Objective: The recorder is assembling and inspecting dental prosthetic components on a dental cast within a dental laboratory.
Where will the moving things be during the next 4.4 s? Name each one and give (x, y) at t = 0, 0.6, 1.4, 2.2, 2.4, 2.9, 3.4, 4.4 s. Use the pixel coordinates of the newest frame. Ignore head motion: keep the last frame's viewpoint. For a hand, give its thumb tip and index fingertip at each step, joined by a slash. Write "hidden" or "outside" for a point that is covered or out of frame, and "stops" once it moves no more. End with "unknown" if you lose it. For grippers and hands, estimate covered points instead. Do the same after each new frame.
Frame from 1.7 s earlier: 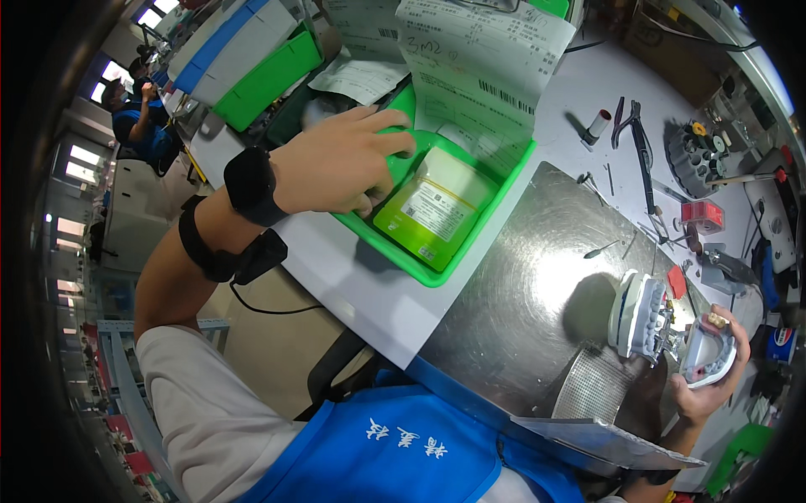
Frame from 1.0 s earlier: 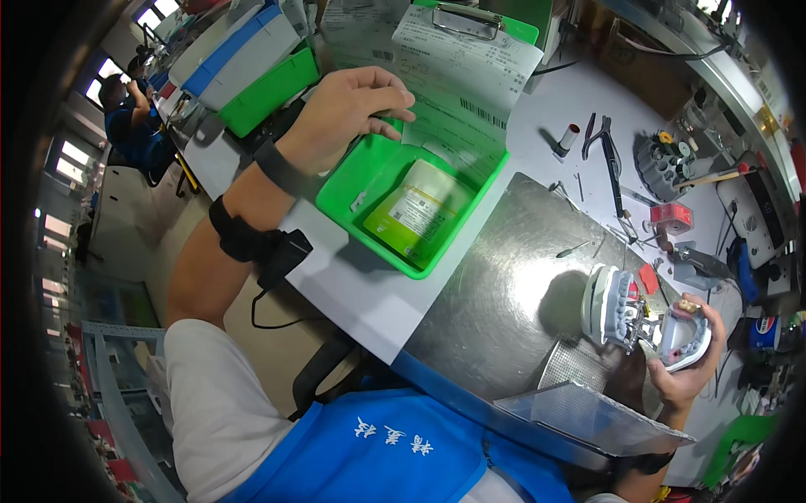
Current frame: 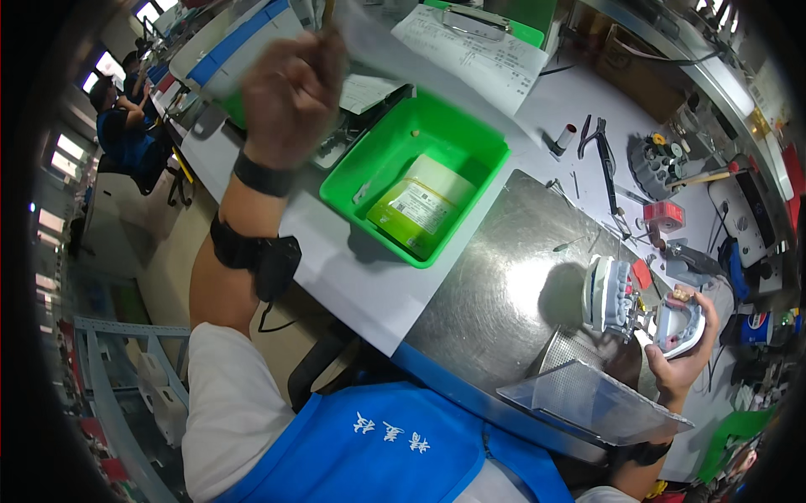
printed paper work order: (422, 73) (449, 105) (445, 97) (477, 79) stops
dental cast with three-tooth bridge: (678, 323) (671, 327) (672, 323) (673, 326) (669, 312) (684, 316) (688, 319) (667, 295)
dental cast with single crown: (609, 296) (598, 294) (594, 291) (594, 282) (590, 278) (584, 306) (578, 257) (374, 205)
metal articulator with blue plate: (644, 316) (627, 316) (624, 312) (613, 309) (609, 296) (610, 312) (605, 307) (501, 217)
left hand: (301, 40)/(326, 30) (385, 66)/(394, 82) (412, 46)/(421, 67) (394, 232)/(407, 236) (513, 307)/(535, 236) (570, 365)/(577, 271) (586, 322)/(578, 228) (384, 283)/(393, 188)
right hand: (649, 347)/(699, 293) (639, 350)/(691, 293) (637, 347)/(691, 291) (627, 345)/(691, 289) (630, 330)/(687, 274) (640, 337)/(700, 272) (650, 328)/(712, 281) (644, 322)/(678, 259)

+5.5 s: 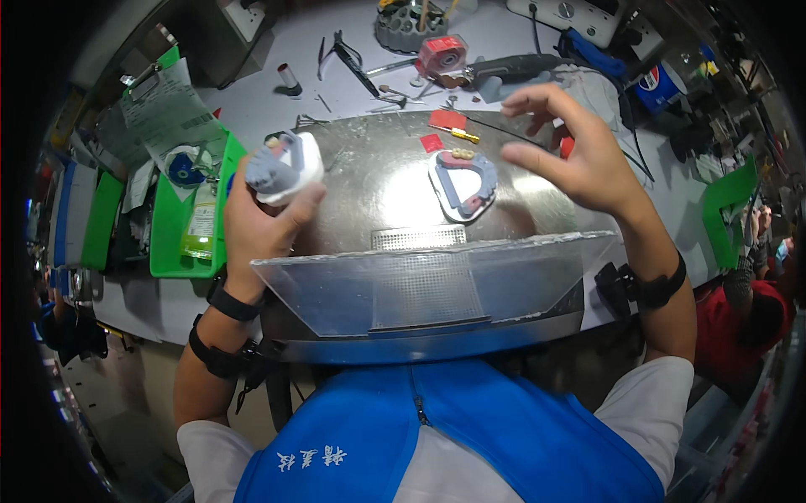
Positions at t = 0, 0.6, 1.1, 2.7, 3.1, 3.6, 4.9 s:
dental cast with single crown: (282, 169) (373, 178) hidden (376, 155) stops
small ivory dental crown: hidden hidden (377, 163) hidden hidden (432, 197) (443, 204)
small gold implant abutment: hidden hidden (390, 152) (439, 191) (404, 164) (410, 165) (434, 197)
left hand: (321, 190)/(283, 148) (386, 225)/(349, 140) (332, 96)/(402, 86) (417, 197)/(428, 192) (395, 171)/(414, 173) (391, 170)/(412, 165) (420, 214)/(420, 199)
right hand: (510, 159)/(510, 106) (469, 158)/(467, 146) (442, 147)/(420, 115) (451, 194)/(445, 175) (441, 192)/(440, 169) (432, 213)/(433, 192) (456, 211)/(442, 183)

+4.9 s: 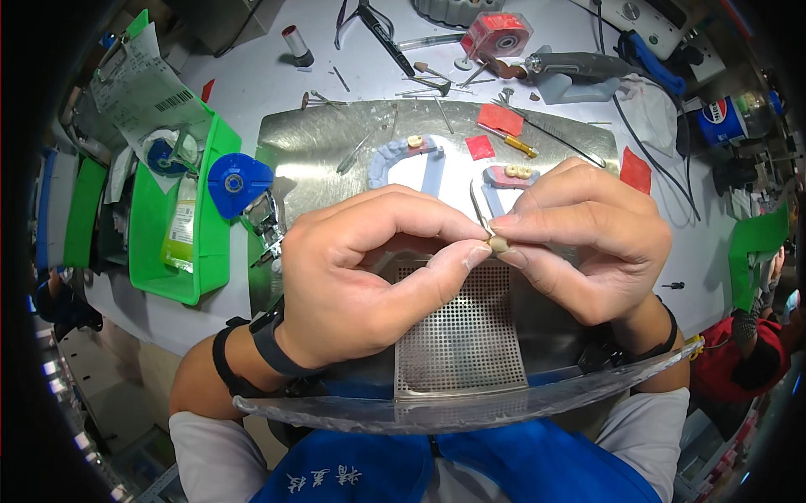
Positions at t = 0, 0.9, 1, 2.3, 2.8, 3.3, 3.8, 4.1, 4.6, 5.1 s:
small ivory dental crown: (499, 245) (486, 254) (486, 251) (491, 227) (487, 237) (473, 233) (461, 230) (453, 228) (460, 224) (469, 226)
small gold-handled screwdriver: (515, 143) (515, 143) (515, 143) (515, 143) (515, 143) (515, 143) (515, 143) (510, 140) (553, 131) (527, 240)
left hand: (467, 256)/(470, 236) (462, 255)/(472, 232) (461, 255)/(471, 232) (463, 239)/(469, 208) (459, 247)/(470, 217) (454, 250)/(481, 224) (450, 263)/(482, 231) (448, 247)/(461, 213) (453, 245)/(468, 206) (452, 246)/(472, 205)
right hand: (512, 254)/(504, 221) (497, 259)/(500, 225) (496, 260)/(498, 226) (497, 247)/(480, 218) (506, 250)/(462, 228) (499, 249)/(465, 233) (482, 265)/(490, 259) (532, 156)/(535, 140) (569, 153)/(567, 139) (545, 272)/(550, 242)

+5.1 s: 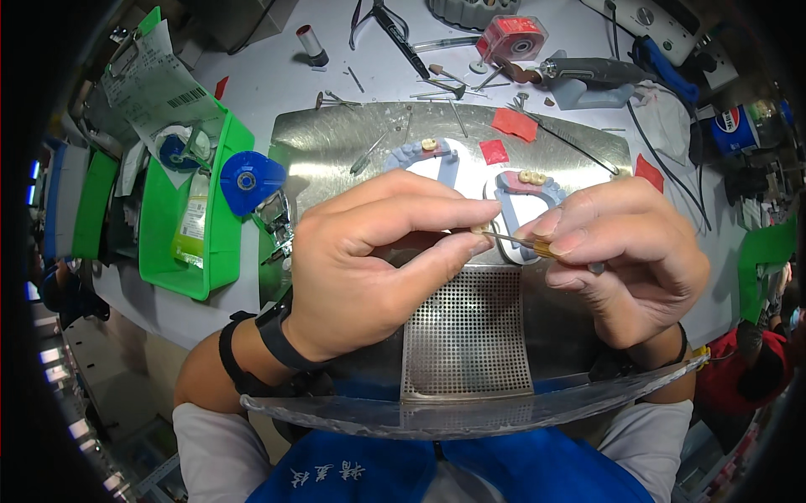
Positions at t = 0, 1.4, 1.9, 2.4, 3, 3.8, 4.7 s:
dental cast with three-tooth bridge: (525, 204) (525, 204) (525, 204) (525, 204) (525, 204) (525, 204) (519, 228)
small ivory dental crown: (481, 230) (479, 228) (481, 233) (487, 229) (501, 233) hidden (536, 196)
small gold-handled screwdriver: (539, 246) (548, 236) (529, 235) (551, 217) (587, 155) hidden hidden
left hand: (463, 249)/(485, 209) (467, 244)/(487, 209) (467, 247)/(490, 211) (473, 249)/(490, 195) (484, 246)/(486, 172) (478, 237)/(514, 176) (504, 196)/(513, 176)
right hand: (556, 279)/(562, 249) (557, 243)/(560, 218) (529, 254)/(543, 226) (550, 233)/(570, 200) (528, 240)/(524, 219) (561, 207)/(558, 189) (556, 206)/(547, 186)

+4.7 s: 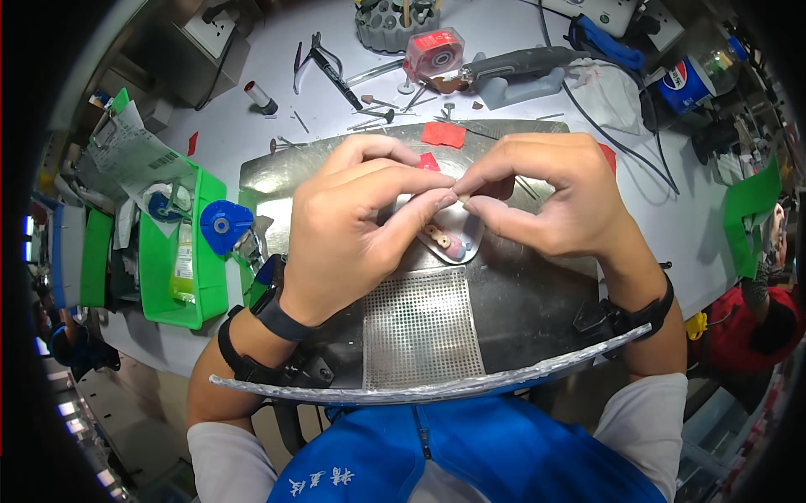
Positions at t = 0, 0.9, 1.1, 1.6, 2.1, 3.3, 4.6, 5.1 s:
dental cast with three-tooth bridge: (452, 230) (455, 218) (461, 213) (453, 204) stops
small ivory dental crown: (462, 197) (472, 277) (473, 273) hidden hidden hidden hidden (447, 231)
small gold-handled screwdriver: hidden hidden hidden (444, 187) (496, 163) (506, 165) (495, 155) (500, 159)
left hand: (434, 203)/(439, 183) (450, 278)/(455, 267) (451, 275)/(458, 261) (471, 275)/(465, 262) (471, 256)/(469, 242) (123, 211)/(127, 201) (439, 228)/(445, 210) (433, 238)/(441, 222)
right hand: (486, 203)/(470, 186) (480, 195)/(484, 179) (486, 175)/(487, 167) (449, 103)/(458, 129) (511, 164)/(496, 149) (521, 165)/(511, 148) (469, 241)/(452, 218) (461, 239)/(457, 220)

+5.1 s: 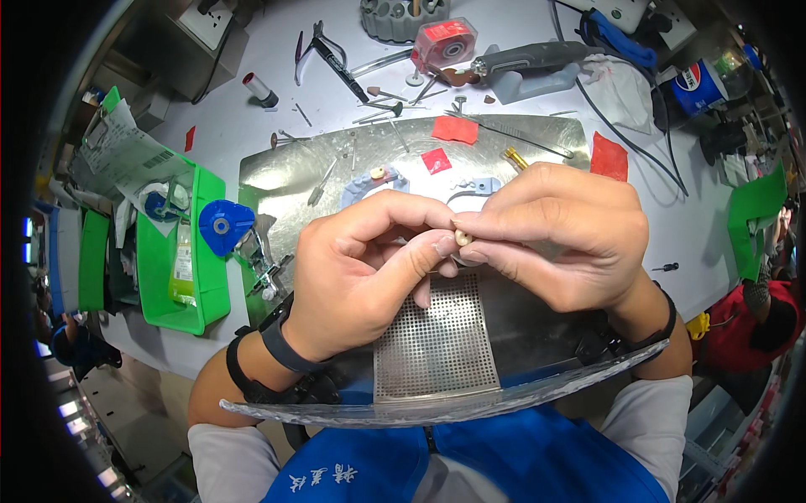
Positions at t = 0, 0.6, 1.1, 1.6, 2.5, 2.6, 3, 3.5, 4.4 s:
dental cast with three-tooth bridge: (471, 199) (471, 199) (475, 215) (465, 221) (451, 204) (456, 200) (452, 191) stops
small ivory dental crown: (462, 236) hidden hidden hidden (508, 179) (508, 179) hidden hidden hidden
small gold implant abutment: (455, 226) (461, 221) hidden hidden (476, 219) hidden hidden hidden hidden
small gold-handled screwdriver: (515, 160) (509, 155) (504, 151) (512, 153) (525, 155) (516, 165) (507, 194) (511, 201) (505, 208)
left hand: (446, 242)/(453, 224) (436, 230)/(442, 217) (451, 242)/(446, 209) (461, 260)/(461, 165) (413, 228)/(446, 188) (455, 258)/(467, 217) (456, 246)/(464, 218) (454, 241)/(461, 216) (449, 241)/(456, 214)
right hand: (476, 244)/(473, 225) (510, 186)/(507, 165) (502, 192)/(500, 180) (500, 187)/(502, 177) (531, 171)/(525, 147) (523, 180)/(512, 155) (518, 199)/(528, 180) (522, 212)/(538, 197) (477, 209)/(455, 178)

